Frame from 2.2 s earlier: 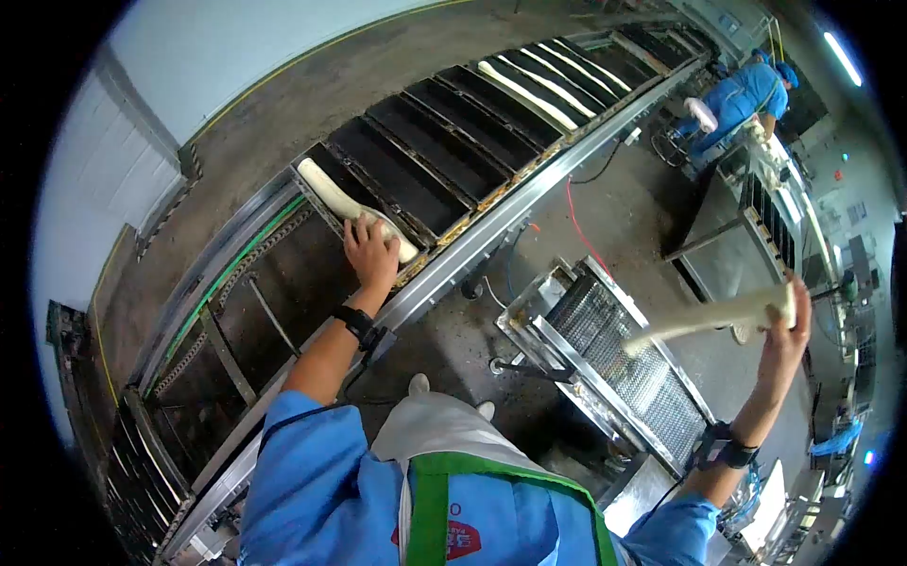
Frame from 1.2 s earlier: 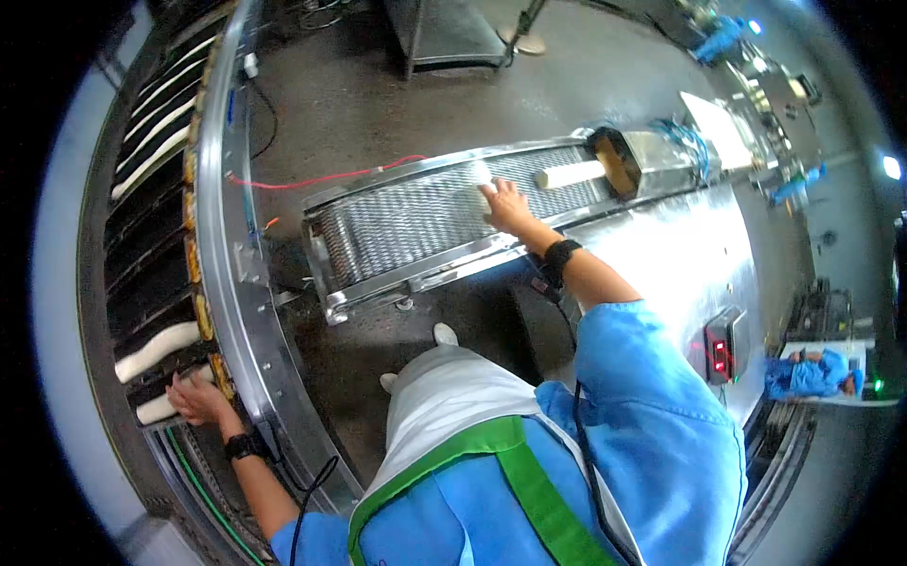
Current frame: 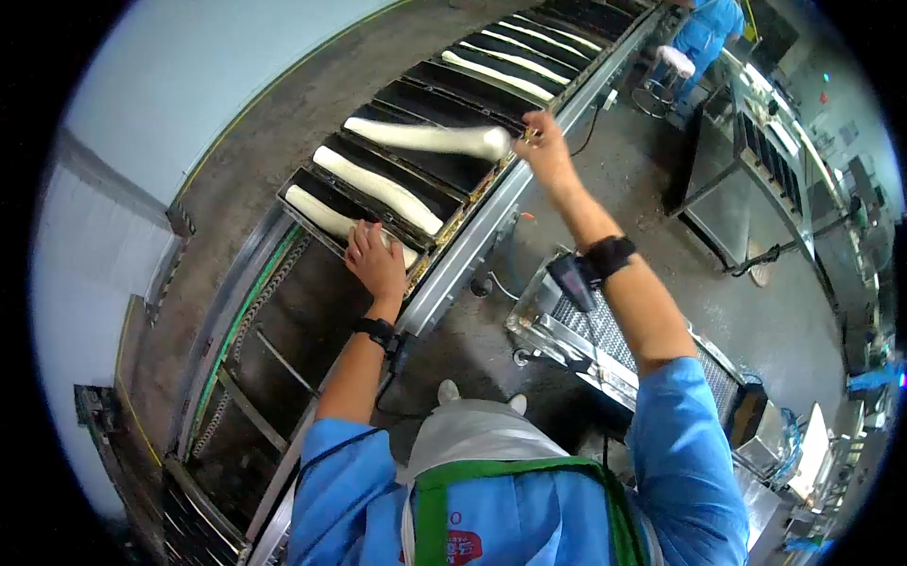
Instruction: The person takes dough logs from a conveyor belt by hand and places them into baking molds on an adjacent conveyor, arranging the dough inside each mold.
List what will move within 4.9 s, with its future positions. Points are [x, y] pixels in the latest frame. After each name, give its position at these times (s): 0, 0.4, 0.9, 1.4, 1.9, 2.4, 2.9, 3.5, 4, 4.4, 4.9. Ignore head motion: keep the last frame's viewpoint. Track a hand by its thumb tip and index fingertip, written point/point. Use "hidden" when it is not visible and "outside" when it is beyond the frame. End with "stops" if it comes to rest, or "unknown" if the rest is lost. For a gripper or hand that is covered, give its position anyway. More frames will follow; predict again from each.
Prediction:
long white dough log: [344, 226] [338, 230] [316, 241] [324, 266] [312, 276] [313, 268] [297, 271] [263, 331] stops
long white dough log: [429, 139] [404, 173] stops
long white dough log: hidden [742, 408] [749, 407] [748, 397] hidden [292, 299] stops
long white dough log: hidden hidden hidden hidden hidden hidden [743, 406] [738, 401] [777, 308] [404, 233] [375, 209]
left hand: [389, 242]/[377, 227] [378, 249]/[372, 234] [354, 249]/[342, 239] [362, 285]/[346, 267] [352, 294]/[338, 279] [351, 293]/[339, 277] [331, 292]/[316, 279] [419, 269]/[412, 242] [425, 273]/[417, 253] [380, 313]/[368, 294] [397, 266]/[401, 235]
right hand: [516, 141]/[527, 118] [599, 303]/[606, 284] [705, 400]/[724, 383] [734, 370]/[744, 357] [808, 170]/[789, 140] [568, 253]/[560, 229] [690, 380]/[705, 362] [724, 392]/[732, 381] [839, 335]/[842, 304] [526, 309]/[516, 273] [649, 339]/[650, 328]

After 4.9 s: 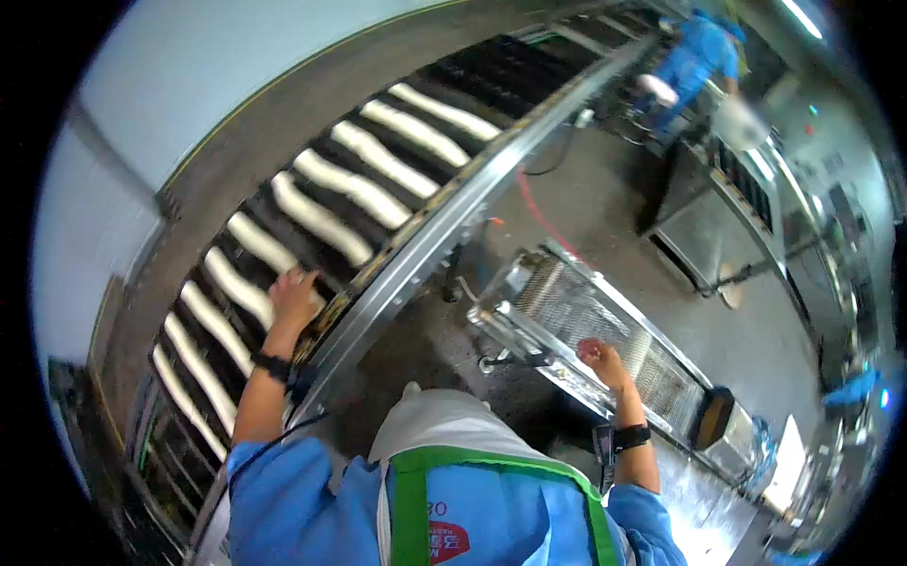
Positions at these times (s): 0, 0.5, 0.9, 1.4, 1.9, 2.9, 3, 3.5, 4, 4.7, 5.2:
long white dough log: [269, 252] [238, 299] [238, 299] [238, 299] [238, 299] hidden hidden hidden hidden hidden hidden
long white dough log: hidden [719, 413] [726, 396] [735, 362] [543, 92] [495, 150] [491, 148] [480, 124] [462, 107] [456, 117] [464, 152]
long white dough log: hidden hidden hidden hidden hidden [719, 354] [719, 354] [713, 347] [648, 164] [446, 138] [446, 138]
left hand: [311, 305]/[313, 276] [286, 306]/[272, 303] [339, 294]/[328, 290] [398, 256]/[390, 246] [416, 227]/[409, 214] [463, 173]/[447, 173] [463, 168]/[442, 168] [447, 165]/[436, 161] [457, 160]/[452, 155] [449, 167]/[444, 168] [437, 167]/[430, 164]
right hand: [581, 357]/[582, 345] [670, 422]/[692, 403] [701, 402]/[705, 389] [729, 342]/[735, 331] [624, 104]/[629, 92] [665, 340]/[673, 326] [677, 342]/[686, 329] [704, 347]/[713, 338] [726, 169]/[729, 162] [575, 220]/[577, 208] [664, 346]/[676, 335]

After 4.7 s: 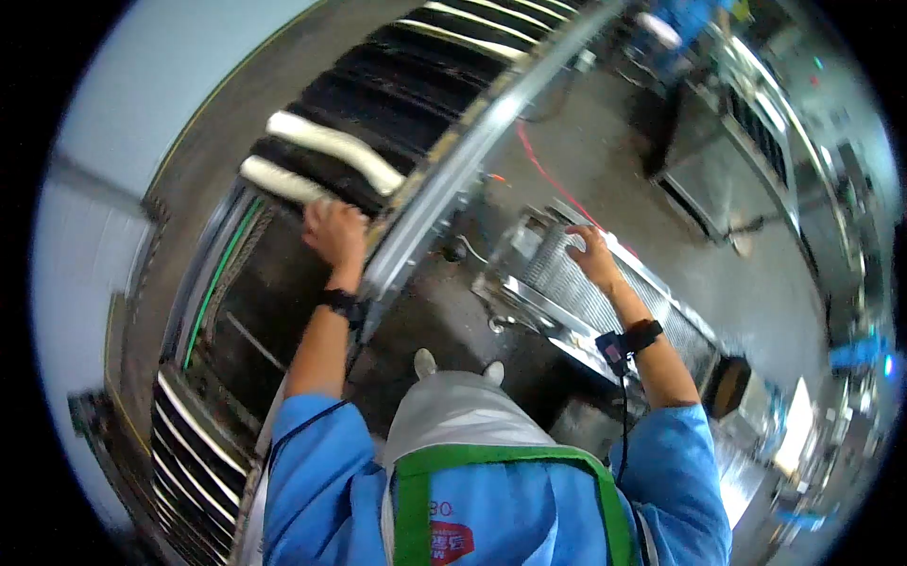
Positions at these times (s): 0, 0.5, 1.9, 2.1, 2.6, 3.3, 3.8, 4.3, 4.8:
long white dough log: [296, 188] [265, 187] [177, 390] stops
long white dough log: [337, 147] [337, 147] [294, 189] [282, 207] [244, 244] [248, 233] [281, 218] [193, 355] [193, 355]
long white dough log: hidden hidden [431, 107] [302, 193] stops
long white dough log: hidden hidden hidden hidden hidden [705, 388] [702, 394] [728, 351] [236, 270]
left hand: [349, 209]/[342, 210] [333, 206]/[323, 202] [308, 207]/[303, 192] [296, 209]/[288, 202] [299, 269]/[290, 275] [308, 251]/[300, 258] [324, 257]/[326, 255] [336, 276]/[329, 257] [308, 303]/[295, 281]
right hand: [568, 251]/[569, 230] [680, 377]/[694, 361] [606, 104]/[596, 71] [404, 218]/[380, 182] [561, 270]/[552, 247] [685, 387]/[692, 373] [685, 374]/[689, 368] [819, 365]/[831, 329] [431, 283]/[409, 241]

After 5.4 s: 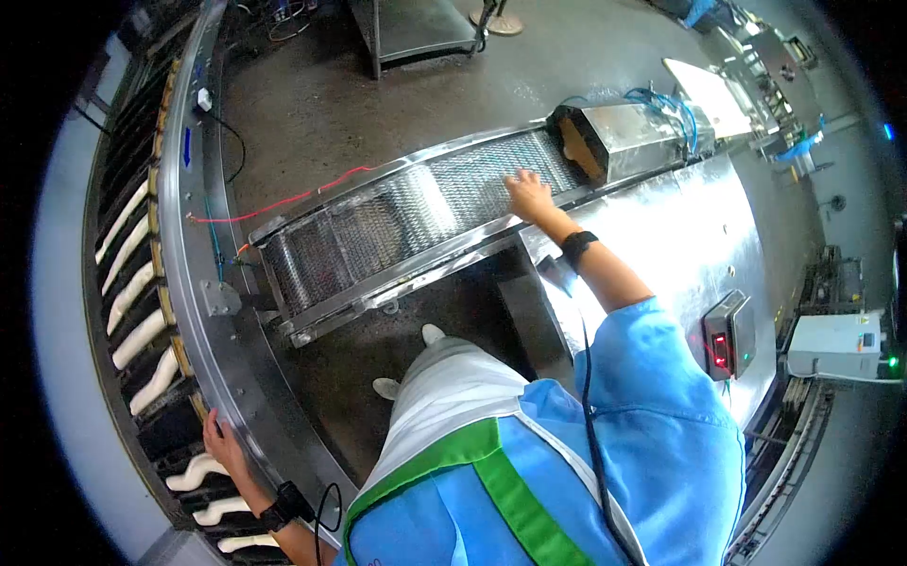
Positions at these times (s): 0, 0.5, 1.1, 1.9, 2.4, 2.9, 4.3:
long white dough log: hidden hidden [293, 234] [186, 461] [192, 454] [152, 389] hidden
long white dough log: hidden hidden hidden hidden hidden [437, 48] [228, 71]
left hand: [222, 421]/[212, 410] [242, 416]/[229, 404] [242, 434]/[231, 430] [229, 469]/[226, 469] [239, 453]/[216, 452] [161, 337]/[153, 339] [175, 224]/[174, 241]
right hand: [510, 210]/[506, 175] [548, 148]/[551, 142] [376, 136]/[364, 69] [225, 353]/[211, 355] [263, 224]/[255, 226] [321, 139]/[315, 134] [252, 8]/outside

